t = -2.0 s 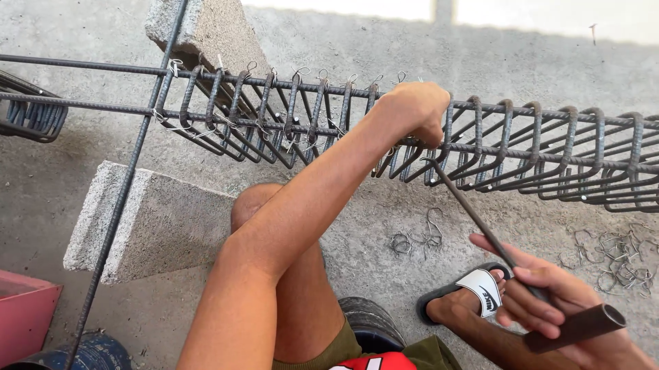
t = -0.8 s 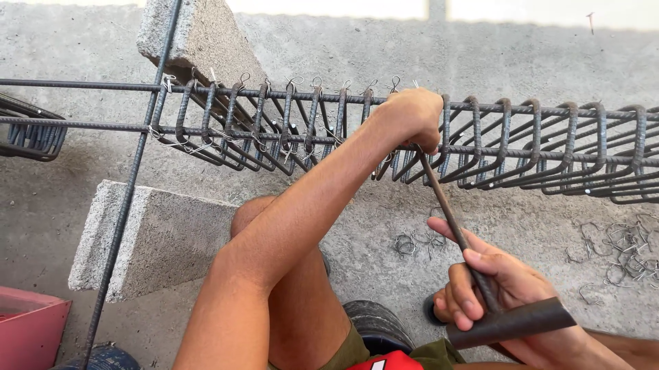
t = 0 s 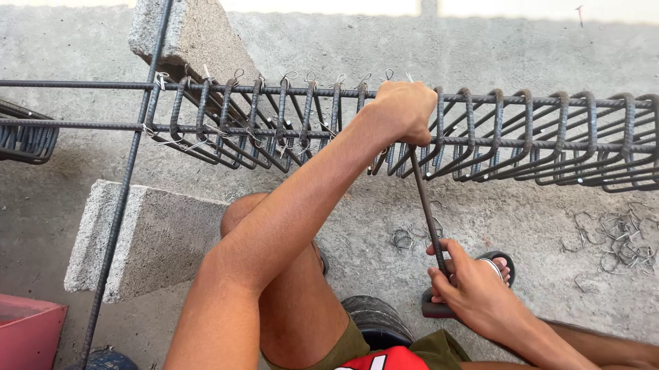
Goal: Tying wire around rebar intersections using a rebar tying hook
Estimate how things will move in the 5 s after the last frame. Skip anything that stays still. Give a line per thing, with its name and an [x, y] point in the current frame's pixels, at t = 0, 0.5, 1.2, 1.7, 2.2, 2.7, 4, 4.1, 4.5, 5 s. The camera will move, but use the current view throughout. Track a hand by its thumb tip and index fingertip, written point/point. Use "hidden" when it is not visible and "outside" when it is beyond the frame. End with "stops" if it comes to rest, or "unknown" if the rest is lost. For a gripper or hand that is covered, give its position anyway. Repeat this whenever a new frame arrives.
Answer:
T-handled metal rebar tying hook: [431, 228] [438, 232] [432, 226] [431, 226] [428, 224] [430, 225] [458, 261] [460, 256] [460, 251] [501, 242]
left hand: [409, 134]/[406, 132] [418, 135]/[408, 130] [427, 132]/[411, 127] [425, 127]/[408, 125] [419, 126]/[408, 124] [423, 127]/[408, 122] [414, 139]/[408, 131] [413, 138]/[410, 132] [405, 136]/[407, 134] [423, 118]/[397, 123]
right hand: [434, 272]/[429, 256] [444, 269]/[454, 250] [436, 270]/[441, 253] [432, 269]/[430, 261] [436, 265]/[424, 261] [445, 262]/[434, 263] [501, 312]/[492, 288] [493, 295]/[494, 284] [475, 271]/[497, 281] [534, 270]/[528, 283]

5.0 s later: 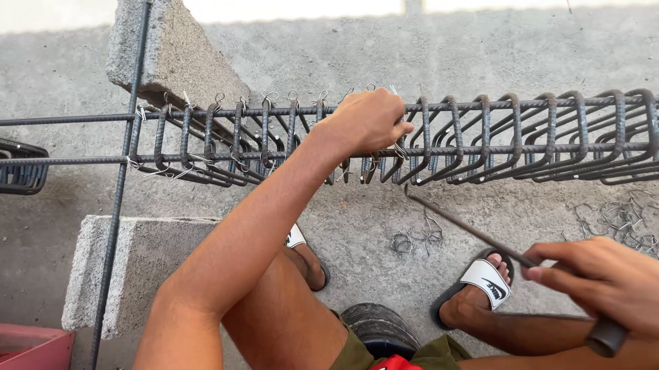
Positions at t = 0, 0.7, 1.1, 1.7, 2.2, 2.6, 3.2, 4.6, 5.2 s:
T-handled metal rebar tying hook: [499, 247] [434, 163] [416, 162] [461, 132] [534, 106] [502, 110] [487, 110] [441, 133] [414, 170]
left hand: [410, 129]/[385, 135] [399, 97]/[385, 108] [397, 102]/[386, 109] [385, 100]/[374, 113] [417, 276]/[403, 269] [387, 237]/[388, 232] [391, 246]/[392, 245] [415, 280]/[414, 279] [393, 300]/[397, 299]
right hand: [535, 275]/[530, 287] [428, 197]/[421, 198] [412, 196]/[410, 201] [456, 170]/[444, 174] [534, 132]/[519, 144] [505, 142]/[494, 143] [491, 141]/[482, 148] [449, 159]/[443, 170] [411, 207]/[407, 208]

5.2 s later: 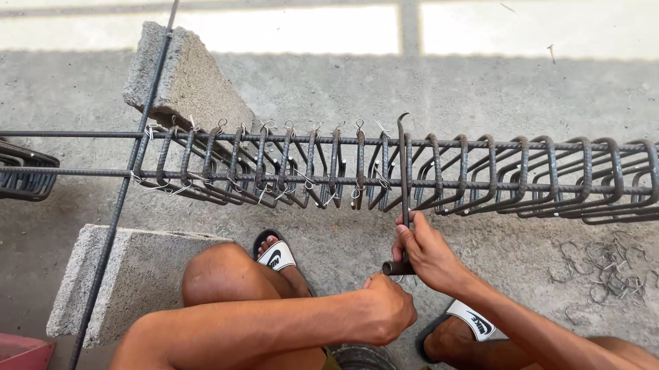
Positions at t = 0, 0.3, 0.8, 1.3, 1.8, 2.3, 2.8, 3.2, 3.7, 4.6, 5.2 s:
T-handled metal rebar tying hook: [405, 193] [405, 192] [406, 191] [402, 191] [405, 188] [411, 172] [511, 140] [506, 145] [507, 143] stops
left hand: [378, 320]/[383, 319] [376, 335]/[379, 332] [380, 329]/[380, 327] [375, 331]/[375, 329] [375, 331]/[375, 328] [369, 328]/[379, 321] [424, 160]/[432, 150] [430, 171]/[438, 162] [426, 171]/[437, 164] [447, 152]/[449, 160] [450, 154]/[449, 167]
right hand: [400, 228]/[397, 229] [398, 225]/[394, 229] [398, 229]/[397, 228] [397, 230]/[395, 229] [399, 223]/[396, 224] [407, 210]/[402, 212] [510, 175]/[523, 163] [511, 175]/[518, 155] [513, 157]/[526, 159] [445, 178]/[445, 186] [438, 177]/[444, 199]

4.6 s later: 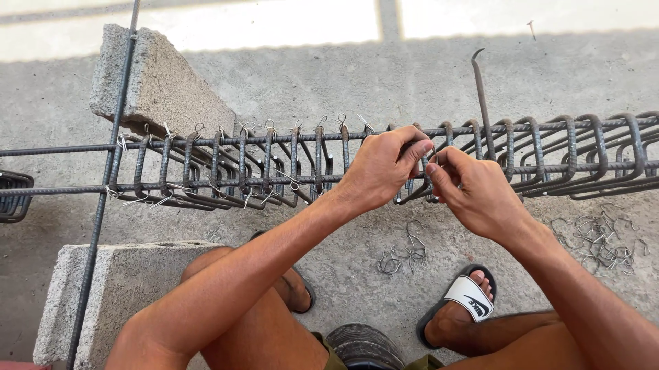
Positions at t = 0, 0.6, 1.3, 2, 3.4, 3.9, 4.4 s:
bent silver tie wire: [429, 157] [430, 161] [423, 170] [432, 185] [433, 201] [450, 176] [442, 184]
left hand: [430, 143]/[433, 151] [433, 145]/[433, 158] [415, 159]/[415, 175] [426, 176]/[416, 208] [434, 200]/[409, 230] [446, 176]/[444, 173] [448, 178]/[429, 189]
right hand: [431, 170]/[431, 177] [423, 169]/[431, 191] [416, 190]/[417, 201] [444, 190]/[447, 225] [441, 214]/[441, 218] [454, 190]/[450, 188] [458, 201]/[443, 186]

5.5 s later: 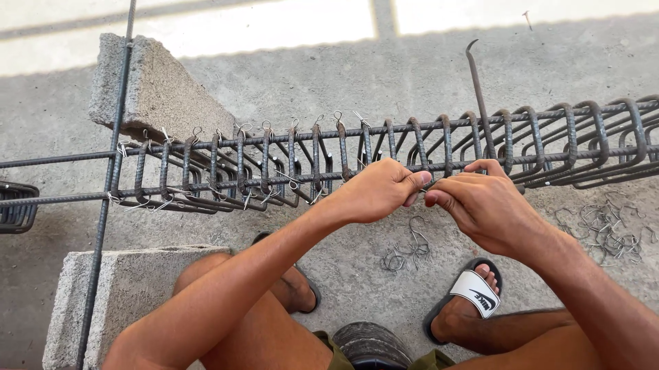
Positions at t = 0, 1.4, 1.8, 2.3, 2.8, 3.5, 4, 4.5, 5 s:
bent silver tie wire: [426, 189] [433, 193] [434, 193] [436, 195] [441, 196] [433, 253] [428, 227] [430, 214] [428, 216]
left hand: [426, 175]/[397, 210] [434, 183]/[411, 213] [441, 202]/[404, 231] [427, 179]/[439, 227] [426, 179]/[433, 228] [423, 254]/[392, 266] [416, 226]/[388, 239] [421, 214]/[402, 229] [419, 212]/[412, 231]
right hand: [432, 199]/[432, 210] [447, 198]/[437, 197] [456, 213]/[447, 219] [474, 206]/[456, 206] [475, 209]/[463, 201] [484, 263]/[458, 249] [441, 239]/[446, 231] [440, 226]/[440, 213] [435, 212]/[451, 219]

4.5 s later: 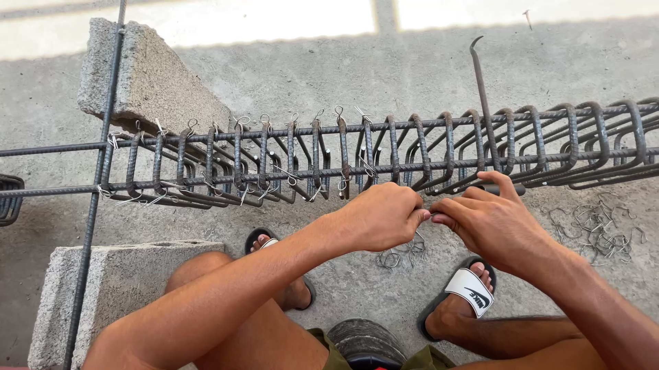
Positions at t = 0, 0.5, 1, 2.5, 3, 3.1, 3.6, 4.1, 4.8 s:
bent silver tie wire: [429, 214] [428, 215] [430, 197] [455, 222] hidden hidden hidden [435, 167] [445, 154]
left hand: [421, 214]/[401, 228] [419, 212]/[412, 231] [422, 177]/[407, 204] [455, 215]/[423, 229] [439, 206]/[422, 212] [438, 208]/[421, 214] [438, 202]/[420, 217] [427, 153]/[416, 190] [438, 158]/[438, 151]
right hand: [439, 226]/[439, 213] [435, 212]/[451, 219] [447, 212]/[460, 213] [464, 238]/[469, 250] [448, 212]/[449, 232] [448, 215]/[454, 238] [446, 212]/[444, 231] [467, 184]/[464, 178] [479, 181]/[473, 172]

